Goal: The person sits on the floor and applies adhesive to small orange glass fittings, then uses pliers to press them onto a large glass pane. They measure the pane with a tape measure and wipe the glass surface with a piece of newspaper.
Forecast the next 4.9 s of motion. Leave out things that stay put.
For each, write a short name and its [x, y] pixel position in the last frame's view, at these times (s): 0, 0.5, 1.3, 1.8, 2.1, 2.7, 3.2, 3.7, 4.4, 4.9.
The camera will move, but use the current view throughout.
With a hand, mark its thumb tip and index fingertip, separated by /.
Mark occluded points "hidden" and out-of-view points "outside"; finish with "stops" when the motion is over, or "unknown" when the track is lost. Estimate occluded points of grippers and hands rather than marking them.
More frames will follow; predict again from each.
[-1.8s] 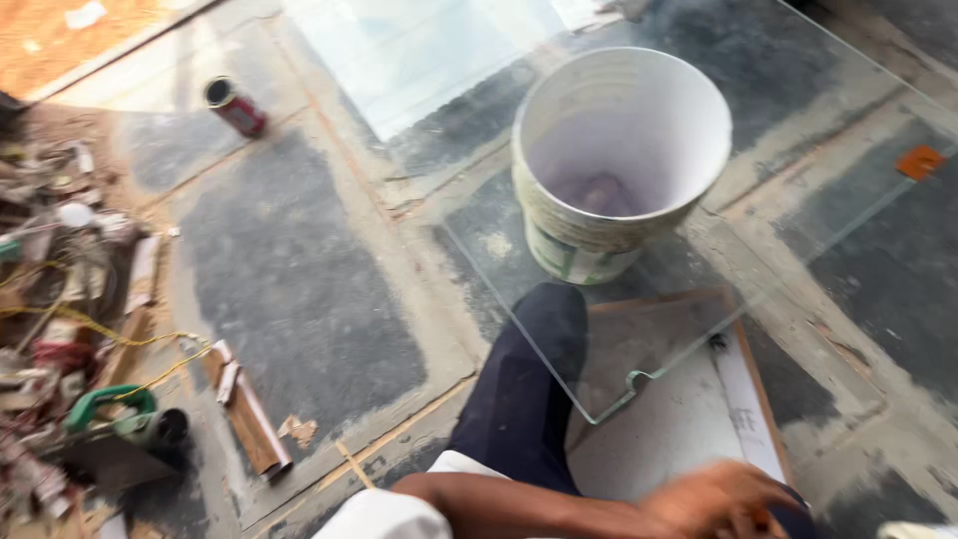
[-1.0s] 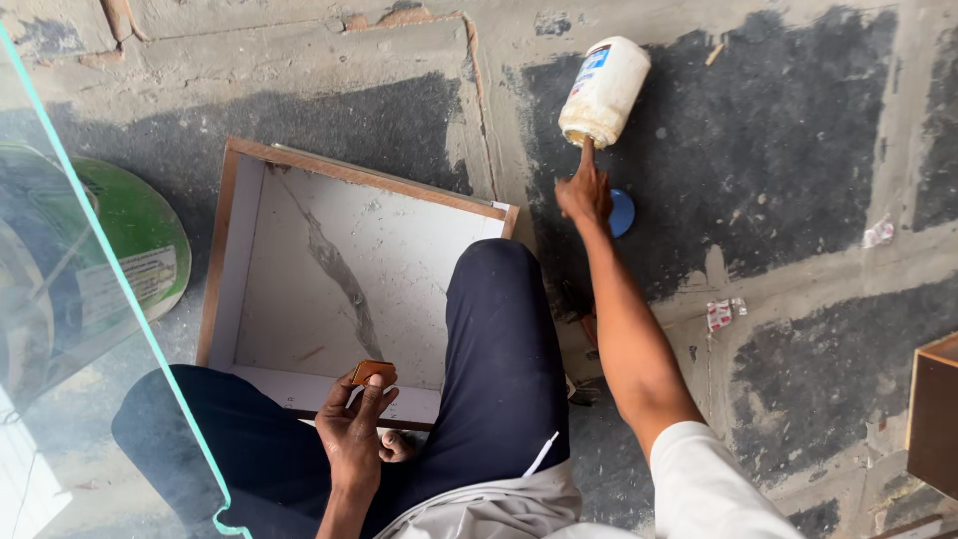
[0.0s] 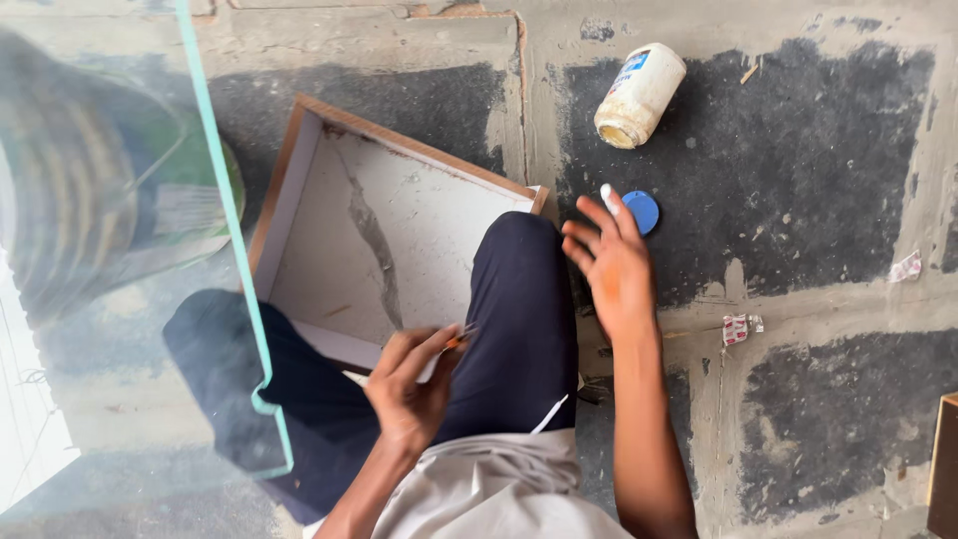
small orange glass fitting: [455, 340] [492, 387] [477, 383] [470, 375] [495, 406] [483, 416] [490, 408] [494, 413] [500, 415] [506, 399]
left hand: [458, 345]/[453, 323] [479, 406]/[478, 391] [470, 395]/[466, 386] [459, 389]/[463, 374] [482, 407]/[495, 379] [471, 405]/[504, 395] [476, 398]/[506, 389] [480, 398]/[512, 399] [486, 402]/[513, 396] [494, 388]/[504, 374]
right hand: [603, 235]/[606, 191] [486, 398]/[531, 363] [527, 445]/[509, 398] [514, 469]/[504, 386] [568, 479]/[543, 412] [532, 491]/[496, 393] [577, 479]/[526, 424] [543, 415]/[513, 392] [554, 444]/[518, 402] [572, 458]/[535, 397]

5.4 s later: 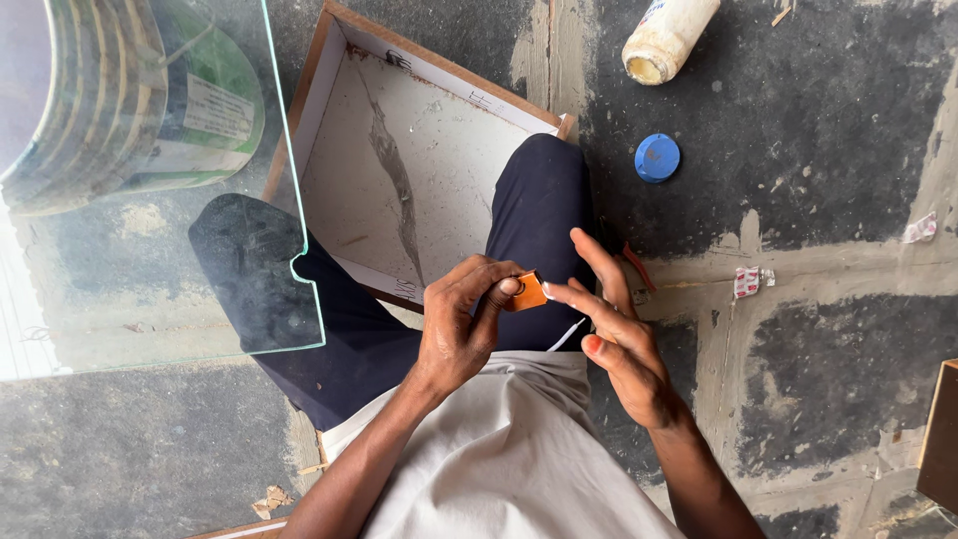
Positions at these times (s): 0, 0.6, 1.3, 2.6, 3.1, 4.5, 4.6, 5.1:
small orange glass fitting: [525, 290] [494, 280] [442, 305] [497, 312] [498, 314] [493, 319] [491, 319] [491, 328]
left hand: [516, 281]/[525, 271] [484, 277]/[492, 280] [437, 306]/[442, 303] [481, 298]/[493, 305] [482, 302]/[497, 316] [492, 327]/[474, 328] [488, 326]/[471, 330] [480, 330]/[470, 338]
right hand: [596, 337]/[552, 288] [617, 169]/[641, 117] [627, 113]/[637, 83] [538, 374]/[548, 288] [530, 369]/[522, 285] [559, 401]/[531, 283] [562, 399]/[526, 291] [591, 371]/[514, 312]

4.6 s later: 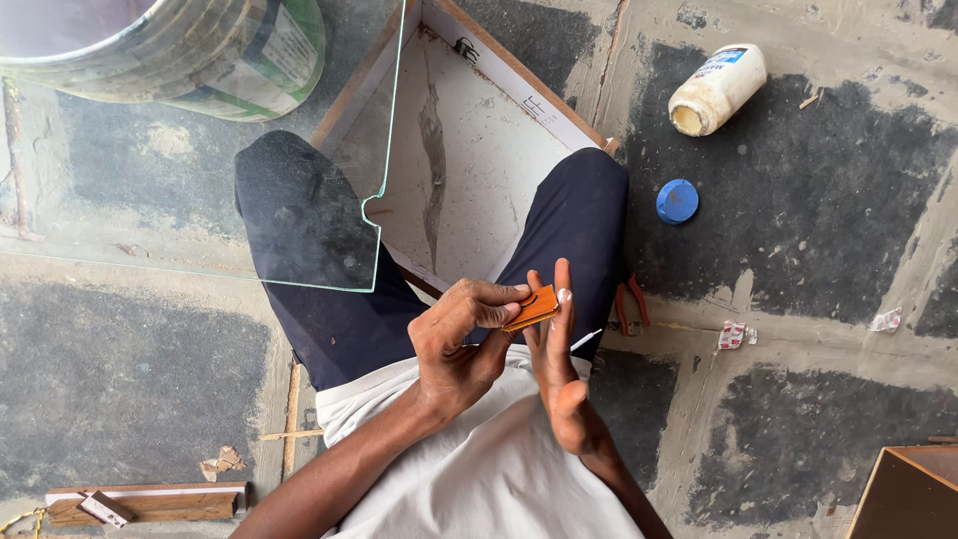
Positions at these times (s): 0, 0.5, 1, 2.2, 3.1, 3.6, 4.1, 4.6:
small orange glass fitting: [531, 308] [528, 318] [507, 311] [525, 310] [453, 289] [434, 303] [461, 290] [547, 272]
left hand: [526, 315]/[512, 314] [515, 318]/[507, 322] [496, 306]/[492, 309] [515, 311]/[504, 318] [456, 301]/[452, 283] [436, 314]/[432, 300] [469, 302]/[471, 281] [536, 279]/[535, 270]
right hand: [594, 396]/[570, 289] [626, 374]/[554, 307] [600, 370]/[548, 287] [588, 357]/[552, 316] [640, 171]/[677, 127] [642, 151]/[665, 132] [660, 165]/[648, 156] [590, 336]/[601, 293]

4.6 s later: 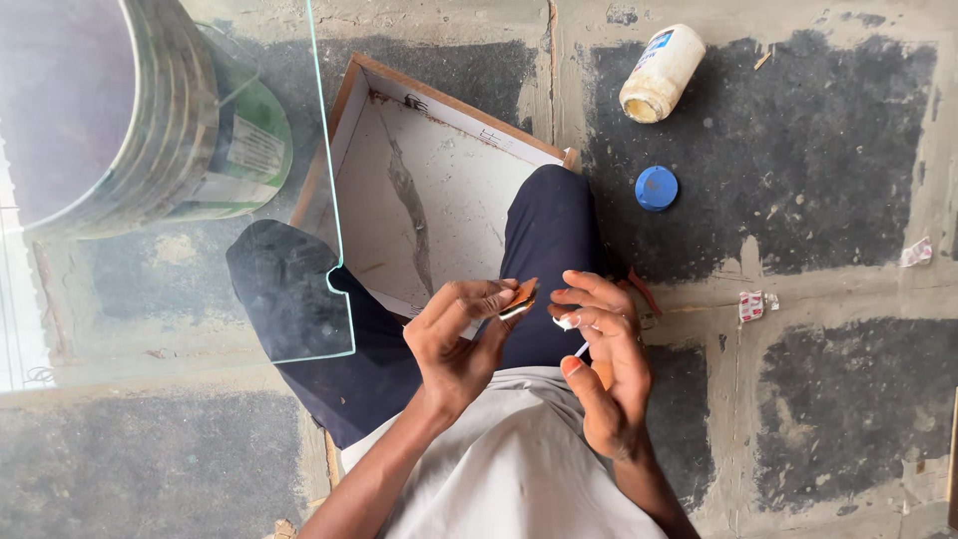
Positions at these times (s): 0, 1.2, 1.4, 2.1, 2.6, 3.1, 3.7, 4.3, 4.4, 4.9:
small orange glass fitting: [518, 298] [506, 315] [504, 310] [521, 328] [517, 325] [512, 312] [518, 315] [520, 301] [512, 294] [436, 306]
left hand: [511, 307]/[504, 299] [505, 313]/[493, 330] [500, 307]/[494, 324] [515, 336]/[517, 310] [512, 330]/[513, 306] [509, 315]/[513, 299] [517, 317]/[520, 300] [515, 302]/[523, 287] [507, 294]/[515, 284] [432, 308]/[439, 301]
right hand: [570, 351]/[570, 308] [548, 344]/[529, 294] [547, 347]/[530, 314] [562, 346]/[545, 307] [545, 345]/[524, 297] [577, 337]/[548, 314] [579, 338]/[542, 313] [593, 335]/[562, 324] [600, 297]/[587, 272] [663, 121]/[619, 140]

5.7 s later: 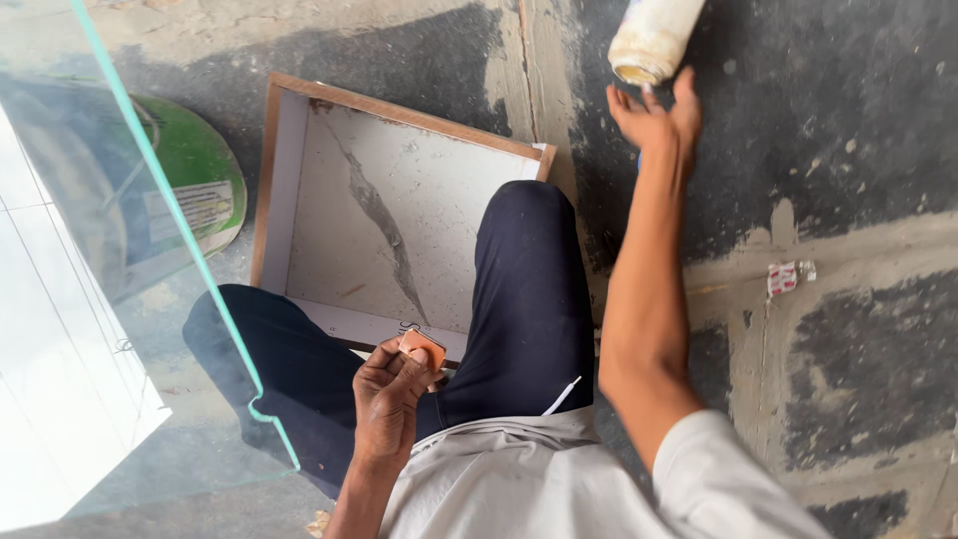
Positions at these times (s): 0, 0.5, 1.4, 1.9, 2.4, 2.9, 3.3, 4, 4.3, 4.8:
small orange glass fitting: [422, 350] [481, 401] [479, 407] [475, 399] [484, 389] [485, 402] [490, 398] [493, 401] [503, 407] [491, 431]
left hand: [421, 353]/[420, 341] [483, 402]/[470, 401] [484, 408]/[464, 399] [475, 403]/[458, 393] [486, 405]/[476, 379] [485, 413]/[479, 383] [485, 408]/[479, 380] [497, 410]/[485, 391] [492, 408]/[502, 386] [477, 422]/[501, 407]
right hand: [696, 67]/[644, 88] [593, 515]/[534, 352] outside/[534, 417] outside/[494, 389] outside/[511, 391] [619, 536]/[512, 378] outside/[498, 386] [589, 538]/[488, 384] [673, 451]/[521, 405] [618, 385]/[510, 446]

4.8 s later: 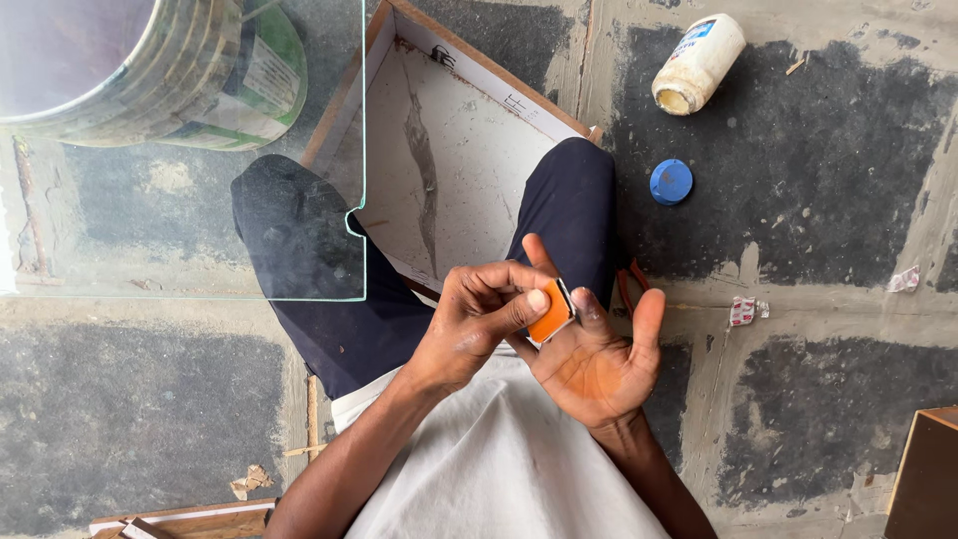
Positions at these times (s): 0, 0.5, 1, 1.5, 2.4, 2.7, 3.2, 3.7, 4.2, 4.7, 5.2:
small orange glass fitting: [548, 311] [526, 285] [467, 258] [441, 281] [514, 220] [519, 216] [521, 218] [521, 221] [519, 223] [503, 225] [506, 229]
red-handled pliers: [632, 283] [632, 283] [632, 283] [641, 280] [535, 330] [492, 332] [490, 321] [480, 323] [508, 318] [526, 315] [507, 313]
left hand: [542, 296]/[558, 295] [518, 269]/[535, 268] [464, 267]/[466, 258] [445, 289]/[433, 276] [499, 225]/[501, 225] [503, 233]/[508, 226] [512, 236]/[515, 227] [513, 237]/[513, 235] [509, 236]/[508, 236] [502, 237]/[495, 223] [500, 228]/[497, 233]
right hand: [663, 291]/[586, 300] [680, 316]/[585, 294] [613, 282]/[652, 253] [624, 303]/[656, 282] [580, 358]/[563, 321] [562, 355]/[554, 314] [558, 352]/[547, 316] [549, 356]/[539, 312] [541, 341]/[534, 344] [559, 350]/[553, 316] [549, 347]/[551, 303]

